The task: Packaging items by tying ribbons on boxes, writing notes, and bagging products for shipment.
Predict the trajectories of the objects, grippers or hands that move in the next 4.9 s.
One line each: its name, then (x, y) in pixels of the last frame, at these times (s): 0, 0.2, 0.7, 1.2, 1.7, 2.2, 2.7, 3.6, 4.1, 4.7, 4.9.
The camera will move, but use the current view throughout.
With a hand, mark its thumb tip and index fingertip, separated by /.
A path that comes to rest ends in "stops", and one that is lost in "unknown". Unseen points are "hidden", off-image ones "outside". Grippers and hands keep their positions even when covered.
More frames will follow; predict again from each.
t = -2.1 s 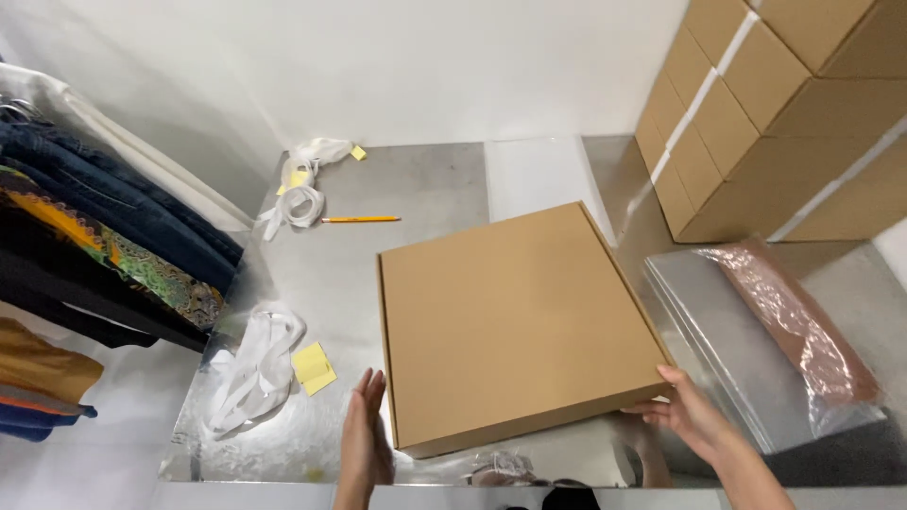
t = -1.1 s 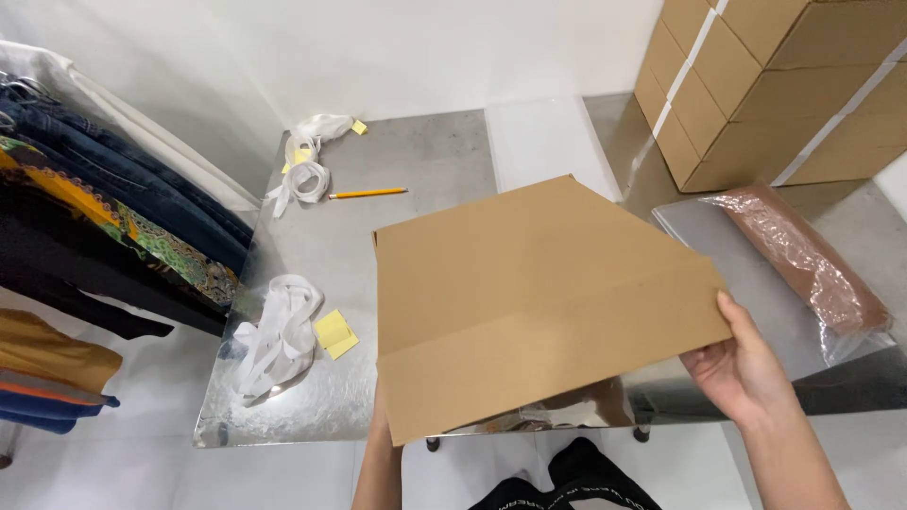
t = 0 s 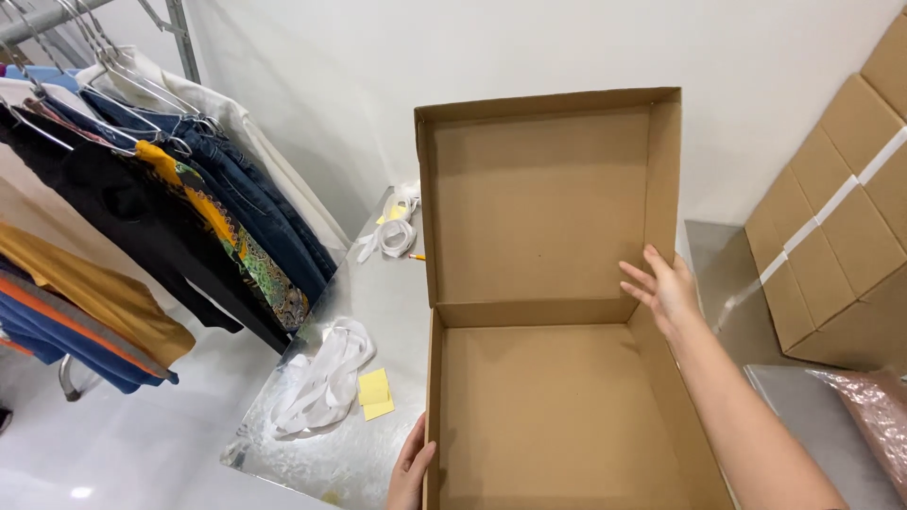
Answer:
brown cardboard mailer box: (550, 340) (545, 325) (546, 345) (541, 350) (546, 360) (546, 360) (543, 362) (533, 358) (530, 339) (549, 342) (548, 337)
brown garment in clear plastic bag: (843, 432) (843, 432) (843, 432) (843, 432) outside outside outside outside (573, 493) (552, 412) (553, 404)
left hand: (433, 444)/(428, 416) (431, 446)/(425, 419) (425, 445)/(420, 422) (433, 445)/(423, 426) (443, 457)/(437, 432) (440, 458)/(434, 434) (438, 459)/(429, 435) (435, 427)/(427, 400) (433, 419)/(421, 404) stops
right hand: (646, 251)/(666, 251) (630, 243)/(657, 239) (677, 312)/(687, 298) outside outside outside outside outside (602, 481)/(586, 444) (557, 393)/(551, 364) (552, 379)/(547, 347)

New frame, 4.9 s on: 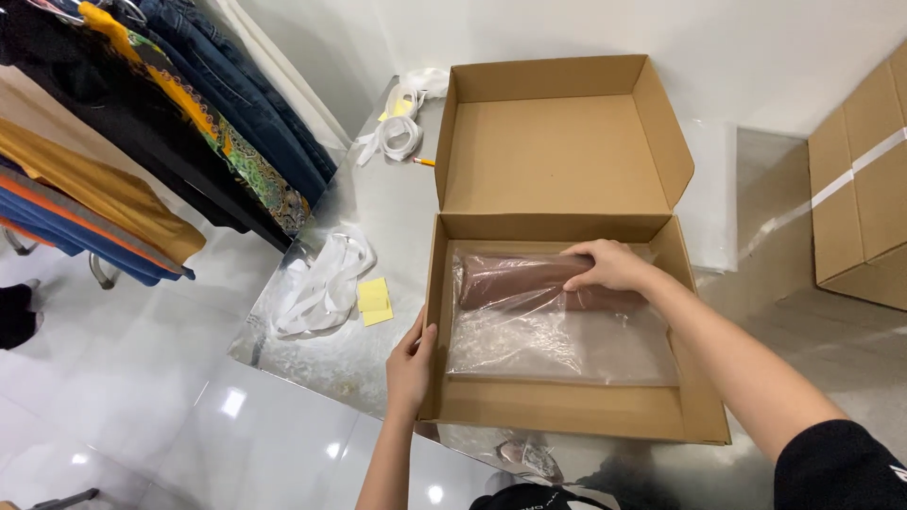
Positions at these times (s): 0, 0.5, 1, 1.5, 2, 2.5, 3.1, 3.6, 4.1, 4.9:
brown cardboard mailer box: (561, 246) (563, 245) (560, 245) (571, 249) (581, 312) (570, 327) (574, 359) (572, 356) (593, 367) (604, 213)
left hand: (435, 323)/(424, 306) (431, 328)/(429, 306) (420, 336)/(423, 312) (420, 329)/(424, 308) (431, 325)/(423, 313) (412, 340)/(432, 359) (444, 373)/(421, 330) (446, 378)/(439, 343) (379, 371)/(416, 320) (443, 198)/(410, 169)
right hand: (561, 291)/(559, 258) (685, 175)/(672, 166) (682, 223)/(683, 220) (664, 265)/(677, 252) (757, 303)/(724, 278) (774, 435)/(737, 416) (748, 459)/(754, 425) (708, 408)/(699, 394) (805, 395)/(776, 355) (754, 218)/(808, 170)

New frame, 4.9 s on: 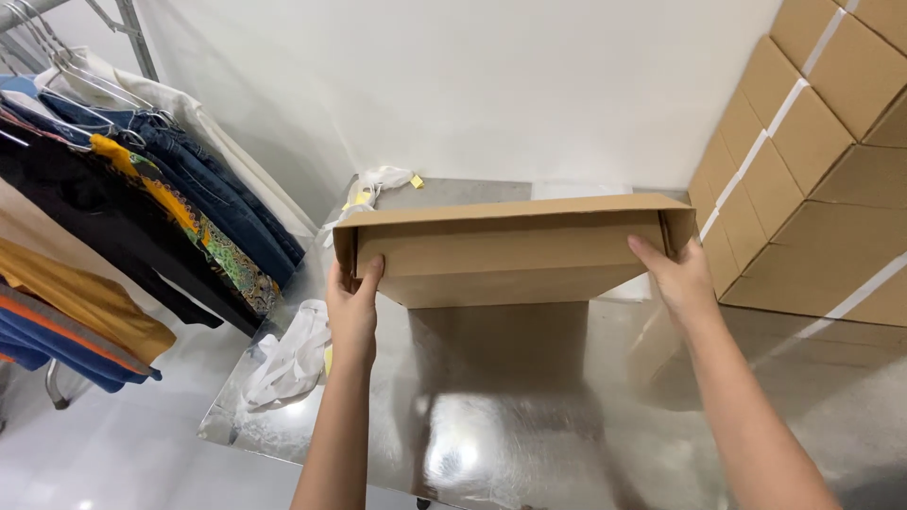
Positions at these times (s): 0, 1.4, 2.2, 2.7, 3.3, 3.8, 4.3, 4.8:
brown cardboard mailer box: (510, 252) (508, 230) (511, 253) (528, 339) (530, 383) (536, 368) stops
left hand: (383, 254)/(356, 236) (380, 239)/(349, 224) (301, 269)/(371, 254) (352, 324)/(370, 303) (427, 404)/(388, 381) (383, 374)/(369, 364) (336, 341)/(327, 332) (328, 341)/(327, 335)
right hand: (623, 245)/(651, 206) (627, 215)/(646, 191) (713, 229)/(661, 230) (664, 287)/(636, 284) (603, 368)/(625, 338) (449, 368)/(454, 335) (448, 360)/(449, 331) (448, 360)/(447, 332)

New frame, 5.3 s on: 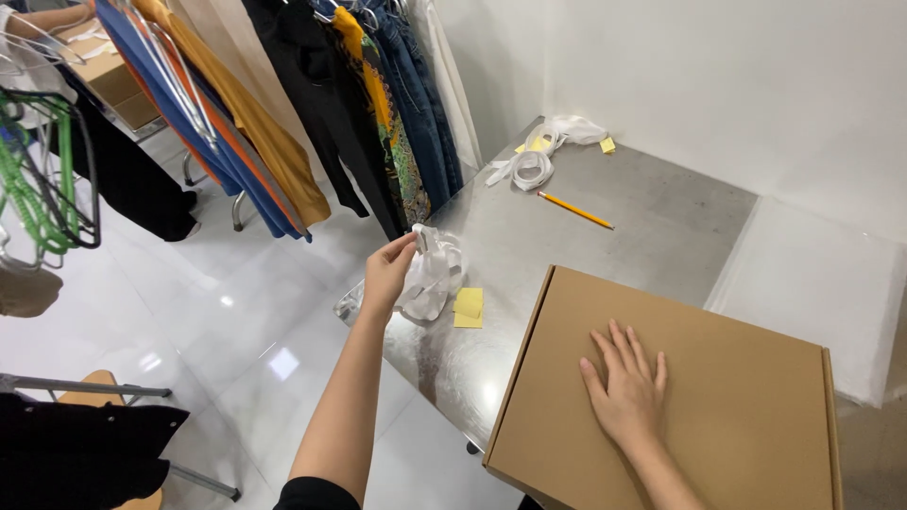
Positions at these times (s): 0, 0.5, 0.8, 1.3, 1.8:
loose pile of white ribbon: (429, 273) (406, 276) (410, 274) (409, 265) (391, 263)
left hand: (413, 246)/(417, 235) (393, 239)/(407, 236) (396, 278)/(402, 282) (407, 287)/(407, 286) (399, 276)/(394, 290)
right hand: (585, 362)/(593, 334) (587, 361)/(596, 335) (563, 321)/(570, 307) (455, 307)/(464, 291) (431, 284)/(433, 285)

